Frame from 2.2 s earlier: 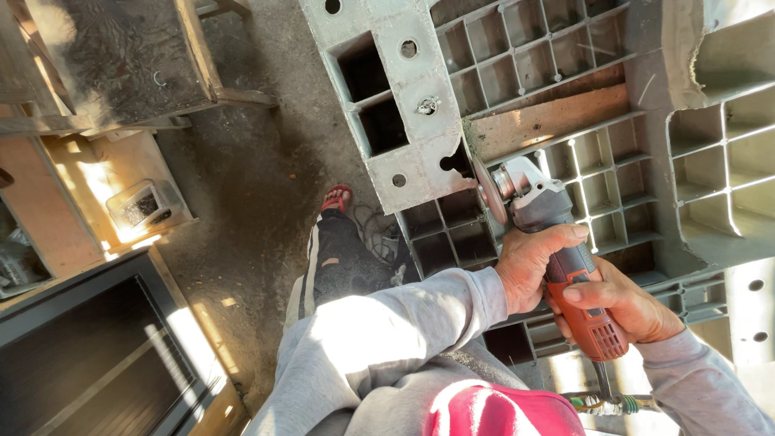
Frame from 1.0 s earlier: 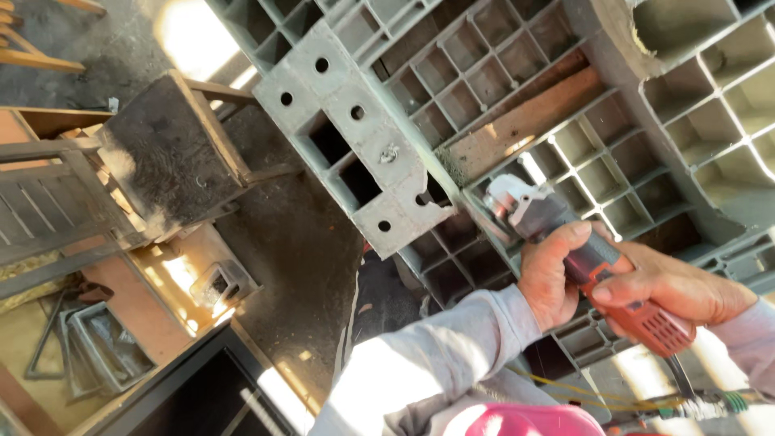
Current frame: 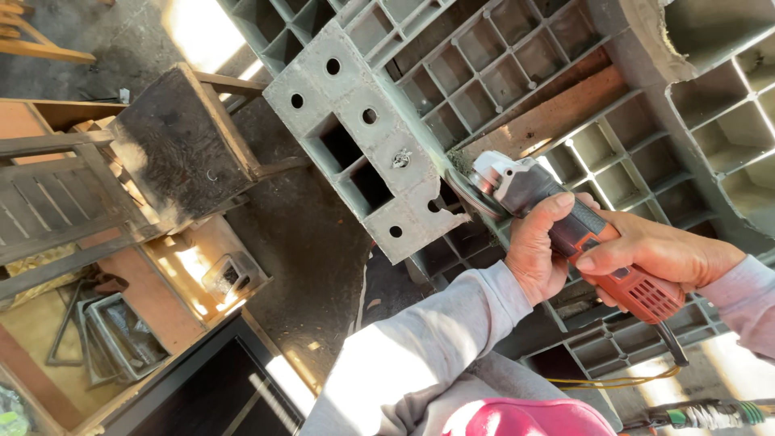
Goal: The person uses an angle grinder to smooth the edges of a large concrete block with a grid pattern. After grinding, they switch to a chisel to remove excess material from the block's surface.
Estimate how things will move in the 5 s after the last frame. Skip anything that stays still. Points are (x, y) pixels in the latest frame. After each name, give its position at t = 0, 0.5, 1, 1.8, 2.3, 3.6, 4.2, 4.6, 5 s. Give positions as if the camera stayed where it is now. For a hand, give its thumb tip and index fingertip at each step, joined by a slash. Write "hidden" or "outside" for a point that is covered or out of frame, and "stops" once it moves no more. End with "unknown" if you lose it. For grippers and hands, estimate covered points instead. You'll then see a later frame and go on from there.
red and grey angle grinder: (575, 233) (573, 228) (584, 277) (572, 240) (556, 222) (554, 220) (569, 239) (558, 235) (558, 233)
left hand: (563, 200)/(583, 203) (563, 194)/(582, 202) (585, 252)/(598, 255) (563, 212)/(585, 218) (545, 193)/(570, 193) (545, 196)/(570, 206) (561, 208)/(580, 213) (549, 198)/(573, 203) (543, 195)/(569, 200)
right hand: (588, 261)/(569, 244) (585, 251)/(593, 270) (607, 318)/(588, 302) (583, 279)/(573, 266) (567, 260)/(554, 239) (553, 261)/(543, 235) (565, 270)/(562, 262) (555, 260)/(554, 247) (558, 264)/(547, 228)

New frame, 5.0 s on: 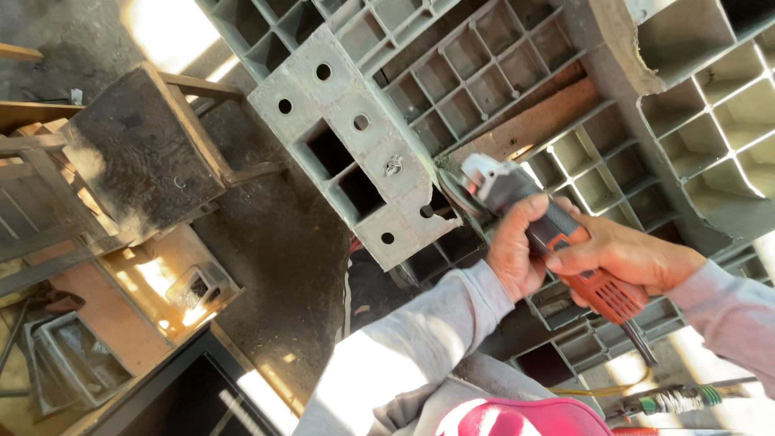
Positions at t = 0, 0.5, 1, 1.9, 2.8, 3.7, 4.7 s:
red and grey angle grinder: (551, 230) (554, 249) (561, 283) (473, 297) (240, 357) (242, 373) (284, 338)
left hand: (536, 193)/(560, 198) (547, 217)/(573, 223) (558, 254)/(575, 254) (492, 302)/(488, 306) (208, 400)/(270, 338) outside/(188, 389) outside/(220, 390)
right hand: (552, 260)/(539, 226) (559, 278)/(555, 269) (566, 322)/(551, 290) (446, 335)/(426, 315) outside/(227, 375) (189, 433)/(207, 405) (297, 348)/(310, 307)

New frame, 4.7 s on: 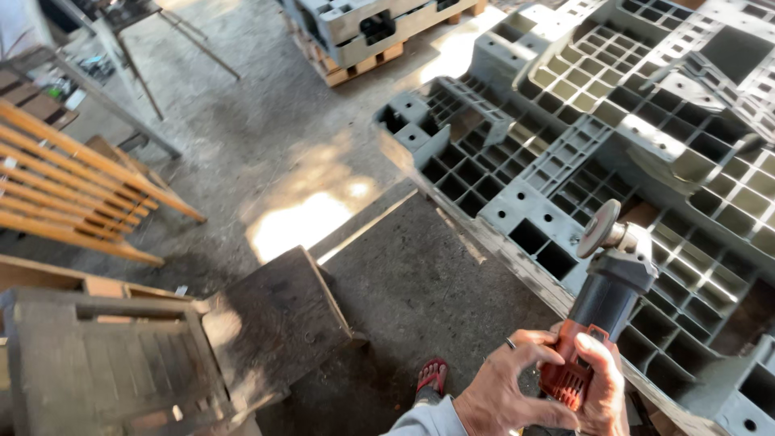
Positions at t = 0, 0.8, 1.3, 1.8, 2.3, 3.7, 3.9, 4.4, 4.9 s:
red and grey angle grinder: (599, 311) (507, 335) (544, 336) outside hidden outside outside outside outside
left hand: (570, 411)/(552, 355) (519, 369)/(513, 354) (525, 356)/(528, 332) (335, 397)/(325, 402) (507, 207)/(509, 199) (588, 202)/(602, 185) (627, 343)/(646, 344) (520, 405)/(520, 400) outside
right hand: (584, 337)/(566, 329) (499, 369)/(500, 338) (536, 359)/(535, 353) outside (628, 412)/(625, 408) (523, 435)/outside outside outside outside

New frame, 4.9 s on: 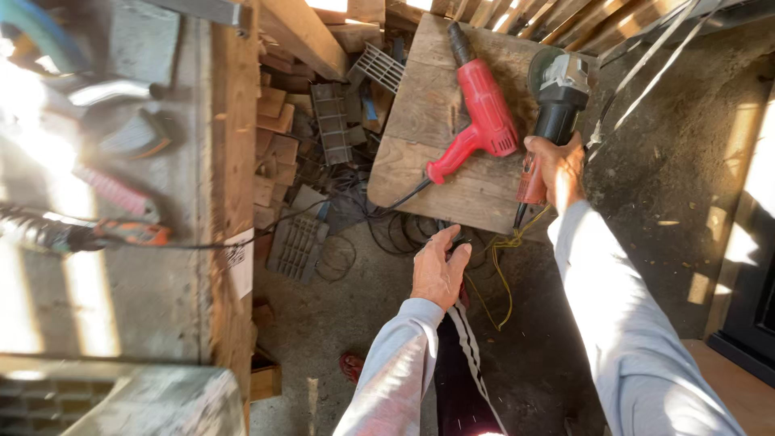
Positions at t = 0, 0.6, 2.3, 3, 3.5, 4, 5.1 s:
red and grey angle grinder: (551, 131) (522, 130) (642, 55) stops
green-handled soldering iron with chisel tip: (18, 226) (18, 226) (18, 226) (18, 226) outside outside outside
left hand: (467, 248)/(454, 229) (457, 250)/(453, 239) outside (169, 210)/(140, 149) (286, 188)/(275, 182) (131, 290)/(158, 263) outside
right hand: (527, 140)/(551, 130) (507, 148)/(534, 135) (25, 215)/(111, 122) (96, 71)/(131, 32) outside (147, 242)/(173, 206) (217, 427)/(232, 402)

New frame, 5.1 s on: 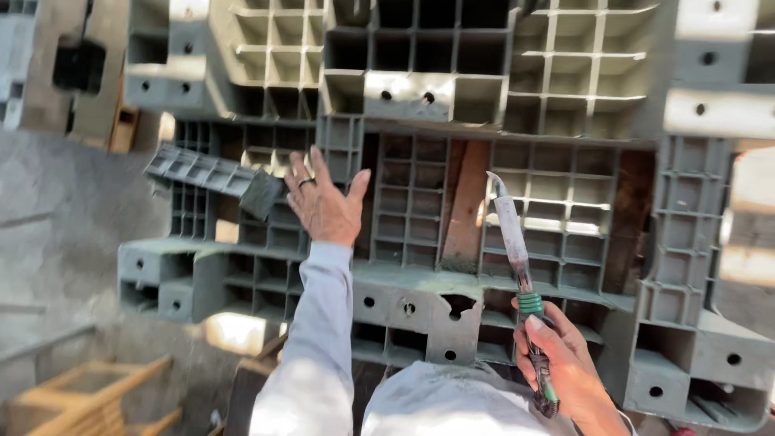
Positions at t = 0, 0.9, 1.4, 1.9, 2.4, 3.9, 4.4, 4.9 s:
green-handled soldering iron with chisel tip: (528, 300) (367, 202) (340, 175) (333, 166) (341, 175) (350, 177) (348, 171) (419, 213)
left hand: (366, 173)/(315, 145) (354, 143)/(350, 169) (351, 142)/(355, 165) (352, 145)/(364, 158) (345, 210)/(370, 226) (356, 164)/(367, 192) (356, 164)/(369, 192) (373, 158)/(358, 145)
right hand: (529, 320)/(514, 306) (404, 235)/(381, 237) (385, 209)/(361, 213) (376, 211)/(350, 214) (368, 208)/(344, 221) (399, 215)/(371, 218) (400, 209)/(371, 213) (440, 259)/(466, 237)

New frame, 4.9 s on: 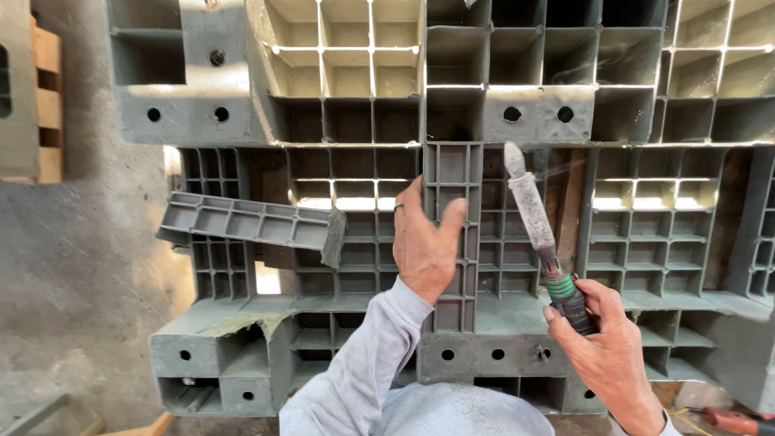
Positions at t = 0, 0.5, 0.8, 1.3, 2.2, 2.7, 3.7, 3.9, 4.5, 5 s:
green-handled soldering iron with chisel tip: (558, 283) (555, 273) (554, 269) (559, 259) (585, 227) (588, 223) (597, 230) (596, 231) (631, 226) (579, 247)
left hand: (463, 207)/(423, 183) (487, 206)/(418, 170) (486, 204)/(421, 169) (475, 196)/(425, 172) (445, 172)/(425, 175) stops
right hand: (552, 314)/(578, 284) (553, 296)/(574, 268) (553, 291)/(571, 264) (549, 277)/(564, 264) (585, 251)/(592, 240) (590, 245)/(591, 235) (618, 261)/(599, 247) (621, 259)/(598, 245) (634, 271)/(621, 237) (614, 268)/(563, 273)

